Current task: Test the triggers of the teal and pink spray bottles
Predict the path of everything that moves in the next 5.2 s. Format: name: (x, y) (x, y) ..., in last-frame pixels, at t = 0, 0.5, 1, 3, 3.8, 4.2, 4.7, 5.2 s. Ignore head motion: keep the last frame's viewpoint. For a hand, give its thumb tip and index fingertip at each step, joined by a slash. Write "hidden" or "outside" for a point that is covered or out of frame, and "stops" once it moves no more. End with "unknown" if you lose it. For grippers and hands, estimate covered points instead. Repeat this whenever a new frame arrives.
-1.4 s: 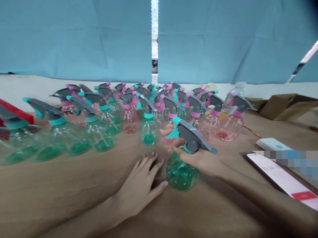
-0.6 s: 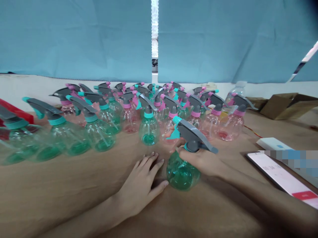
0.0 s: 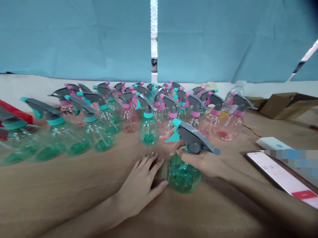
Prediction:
right hand: (180, 152)/(169, 140) (178, 152)/(171, 138) (179, 153)/(172, 138) (179, 151)/(170, 145) (176, 149)/(171, 139) (176, 149)/(171, 138) (178, 151)/(169, 135) (179, 151)/(171, 149)

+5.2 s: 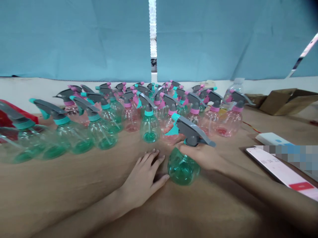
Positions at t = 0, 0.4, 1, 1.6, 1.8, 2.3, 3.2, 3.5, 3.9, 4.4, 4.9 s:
teal spray bottle: (186, 154) (187, 159) (163, 172) (113, 162) (116, 152) (124, 132) (125, 125) stops
teal spray bottle: (149, 121) (149, 121) (149, 121) (149, 121) (149, 121) (149, 121) (149, 121) (149, 121) (148, 124) (142, 176) (184, 197)
left hand: (167, 177)/(165, 158) (166, 175)/(164, 158) (169, 210)/(157, 167) (127, 187)/(116, 163) (121, 179)/(113, 156) (120, 181)/(118, 164) (122, 184)/(121, 168) (120, 182)/(120, 167) (116, 179)/(119, 167) (145, 208)/(134, 164) (187, 232)/(175, 176)
right hand: (179, 146)/(171, 144) (182, 151)/(176, 145) (151, 160)/(147, 143) (102, 174)/(115, 145) (107, 161)/(119, 139) (118, 133)/(129, 123) (137, 131)/(142, 125) (148, 128)/(159, 118) (141, 126)/(154, 119) (132, 194)/(149, 163) (177, 202)/(171, 160)

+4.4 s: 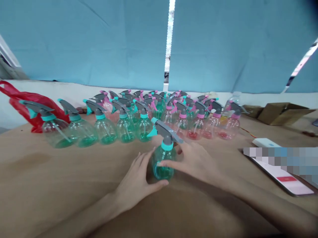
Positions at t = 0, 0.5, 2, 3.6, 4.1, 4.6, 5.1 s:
teal spray bottle: (165, 154) (196, 167) hidden (201, 136) stops
left hand: (165, 179)/(156, 149) (196, 195)/(186, 160) (183, 167)/(179, 151) stops
right hand: (161, 163)/(168, 148) (194, 160)/(188, 141) unknown

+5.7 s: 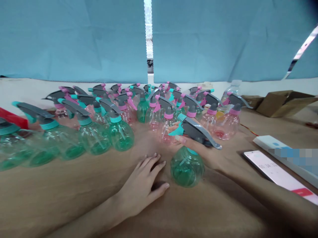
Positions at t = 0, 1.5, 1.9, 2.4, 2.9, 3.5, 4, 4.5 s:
right hand: (178, 139)/(175, 129) (174, 149)/(170, 145) (176, 148)/(167, 132) (175, 149)/(170, 145) (184, 154)/(187, 158) (177, 148)/(171, 147) (178, 146)/(176, 141) (179, 147)/(176, 143)

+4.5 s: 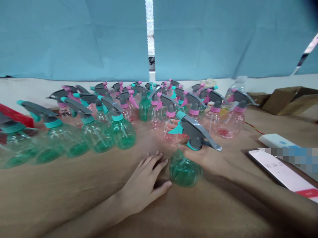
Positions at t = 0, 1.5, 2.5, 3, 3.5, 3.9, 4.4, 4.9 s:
right hand: (181, 145)/(178, 141) (186, 151)/(173, 136) (177, 145)/(170, 129) (178, 145)/(171, 128) unknown

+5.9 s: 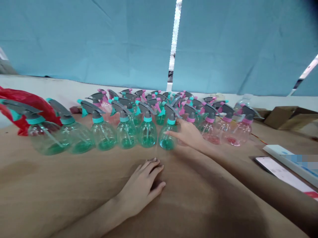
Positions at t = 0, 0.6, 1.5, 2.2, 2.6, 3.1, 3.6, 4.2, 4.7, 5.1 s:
teal spray bottle: (169, 130) (169, 126) (170, 123) stops
pink spray bottle: (190, 122) (190, 122) (190, 127) (224, 176) (239, 171) (232, 157) (225, 151) (221, 147) (216, 148) (216, 148)
left hand: (164, 184)/(164, 169) (164, 183)/(164, 167) (163, 180)/(165, 167) (228, 207)/(212, 165) (244, 209)/(224, 166) (206, 191)/(201, 159) (198, 185)/(198, 162) (192, 175)/(188, 160) stops
right hand: (165, 131)/(173, 125) (168, 128)/(175, 120) (185, 125)/(192, 125) (233, 180)/(223, 161) (239, 157)/(231, 146) (224, 142)/(217, 135) (216, 136)/(211, 136) (211, 135)/(205, 129) (208, 136)/(200, 136) (208, 136)/(203, 139)

